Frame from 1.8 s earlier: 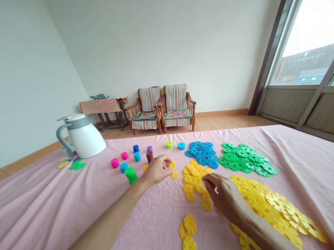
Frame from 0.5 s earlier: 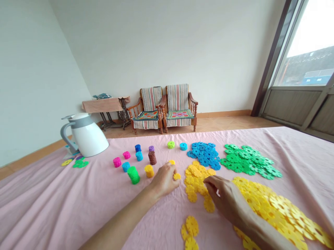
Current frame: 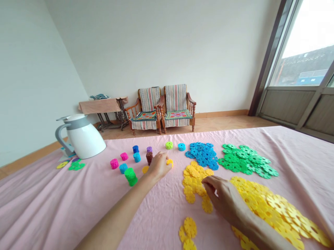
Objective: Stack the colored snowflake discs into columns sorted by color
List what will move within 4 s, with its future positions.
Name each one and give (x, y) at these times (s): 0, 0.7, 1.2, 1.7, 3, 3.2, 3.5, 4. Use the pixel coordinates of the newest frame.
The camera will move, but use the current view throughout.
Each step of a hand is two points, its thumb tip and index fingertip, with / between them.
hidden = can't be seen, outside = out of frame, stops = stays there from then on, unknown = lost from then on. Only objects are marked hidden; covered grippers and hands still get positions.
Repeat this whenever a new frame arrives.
left hand: (169, 164)/(169, 161) (132, 188)/(140, 188) (139, 198)/(147, 201) (139, 198)/(146, 201) (139, 199)/(145, 201) (139, 199)/(145, 201) (139, 199)/(144, 202) (139, 198)/(147, 200)
right hand: (207, 184)/(203, 191) (203, 185)/(199, 190) (188, 184)/(181, 181) (172, 173)/(167, 160) (171, 169)/(167, 166) (169, 171)/(166, 165) (168, 169)/(165, 167) (181, 165)/(180, 162)

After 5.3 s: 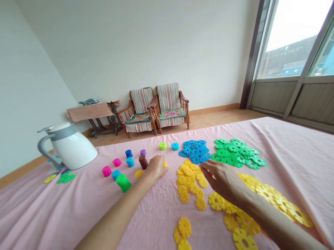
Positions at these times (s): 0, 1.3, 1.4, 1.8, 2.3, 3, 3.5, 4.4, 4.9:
small yellow snowflake disc: (184, 226) (172, 182) (164, 166) (164, 163) (163, 164) (163, 164) (163, 164) hidden hidden
small yellow snowflake disc: hidden (187, 223) (187, 223) (187, 223) (187, 223) (189, 222) (171, 183) (163, 163) (163, 163)
left hand: (165, 167)/(164, 165) (171, 188)/(172, 182) (164, 171)/(164, 166) (164, 165)/(163, 163) (182, 220)/(185, 207) (184, 230)/(189, 223) (169, 187)/(172, 184) (163, 164)/(163, 162) (186, 203)/(185, 196)
right hand: (204, 168)/(202, 174) (203, 169)/(202, 177) (203, 170)/(203, 177) (203, 169)/(203, 177) (204, 170)/(204, 178) (204, 170)/(205, 179) (204, 171)/(207, 181) stops

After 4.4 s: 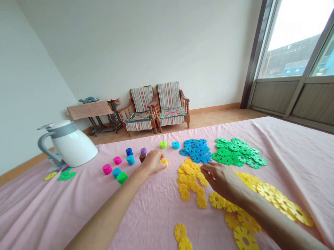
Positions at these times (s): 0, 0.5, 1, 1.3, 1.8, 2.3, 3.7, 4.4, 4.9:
small yellow snowflake disc: (185, 196) (185, 196) (187, 194) (165, 161) (163, 161) (164, 161) hidden hidden hidden
small yellow snowflake disc: (180, 232) (180, 232) (180, 232) (180, 232) (180, 232) (180, 232) (163, 160) stops
small yellow snowflake disc: (185, 244) (185, 244) (185, 244) (185, 244) (185, 244) (185, 244) (185, 244) (186, 247) (169, 178)
left hand: (164, 162)/(164, 160) (187, 202)/(186, 194) (183, 201)/(187, 199) (165, 165)/(166, 164) (164, 163)/(164, 162) (171, 219)/(182, 211) (164, 163)/(165, 160) outside (166, 184)/(169, 178)

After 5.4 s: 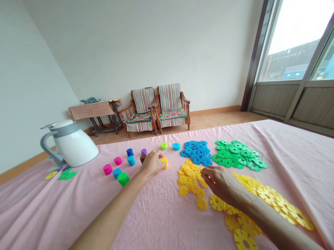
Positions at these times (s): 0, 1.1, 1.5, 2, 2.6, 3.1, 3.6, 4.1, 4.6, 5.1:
small yellow snowflake disc: (183, 191) (182, 192) (170, 176) (164, 159) (164, 161) (164, 161) hidden hidden hidden hidden
small yellow snowflake disc: hidden hidden (182, 180) (182, 180) (182, 180) (183, 180) (173, 166) (164, 161) stops
left hand: (163, 164)/(164, 160) (181, 196)/(182, 192) (170, 180)/(169, 175) (164, 162)/(165, 159) (166, 164)/(167, 160) (184, 185)/(187, 181) (173, 171)/(174, 166) (163, 164)/(164, 160) (155, 205)/(160, 205) (152, 208)/(156, 210)
right hand: (205, 174)/(210, 185) (205, 174)/(209, 185) (205, 174)/(209, 185) (205, 174)/(209, 185) (205, 174)/(209, 185) (206, 174)/(210, 184) (206, 174)/(211, 185) (205, 174)/(210, 185) (213, 171)/(205, 171) (208, 179)/(199, 176)

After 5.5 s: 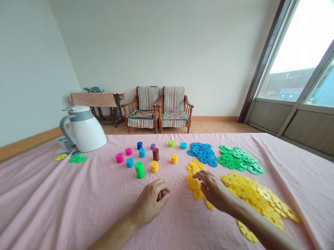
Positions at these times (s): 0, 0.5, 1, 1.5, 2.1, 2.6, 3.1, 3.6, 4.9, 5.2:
pile of small yellow discs: (196, 178) (198, 184) (190, 191) (188, 192) (179, 210) stops
small yellow snowflake disc: hidden hidden (206, 177) (206, 177) (198, 197) (193, 193) hidden hidden hidden hidden
left hand: (166, 195)/(171, 196) (164, 197)/(170, 198) (165, 197)/(170, 198) (162, 191)/(170, 186) (160, 190)/(170, 188) (161, 190)/(169, 192) (163, 189)/(170, 193) (162, 186)/(168, 186) (156, 188)/(166, 191) (151, 196)/(156, 202)
right hand: (206, 184)/(192, 177) (200, 172)/(189, 162) (198, 188)/(181, 176) (194, 188)/(182, 178) (203, 186)/(190, 178) (203, 196)/(194, 200) (198, 194)/(190, 195) (198, 184)/(194, 188) (197, 185)/(193, 190) (184, 210)/(176, 199)

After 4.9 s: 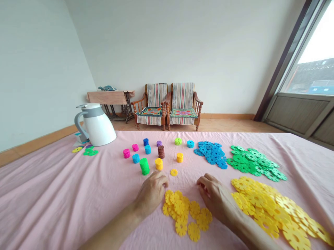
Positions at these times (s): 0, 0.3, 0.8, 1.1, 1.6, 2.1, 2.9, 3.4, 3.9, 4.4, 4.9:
small yellow snowflake disc: hidden hidden hidden hidden (180, 177) (173, 173) (172, 173) hidden hidden hidden hidden
small yellow snowflake disc: hidden hidden hidden hidden hidden hidden (175, 199) (174, 173) stops
small yellow snowflake disc: hidden hidden hidden hidden hidden hidden hidden hidden (186, 206) (186, 206) (182, 181)
left hand: (160, 186)/(170, 190) (154, 194)/(159, 200) stops
right hand: (203, 186)/(199, 191) (187, 212)/(180, 200) (182, 219)/(174, 207) (183, 218)/(179, 214) (181, 179)/(181, 178) (176, 175)/(174, 172) (182, 206)/(175, 200) (177, 175)/(177, 173) (181, 176)/(180, 177) (193, 214)/(184, 206) (185, 187)/(183, 181)

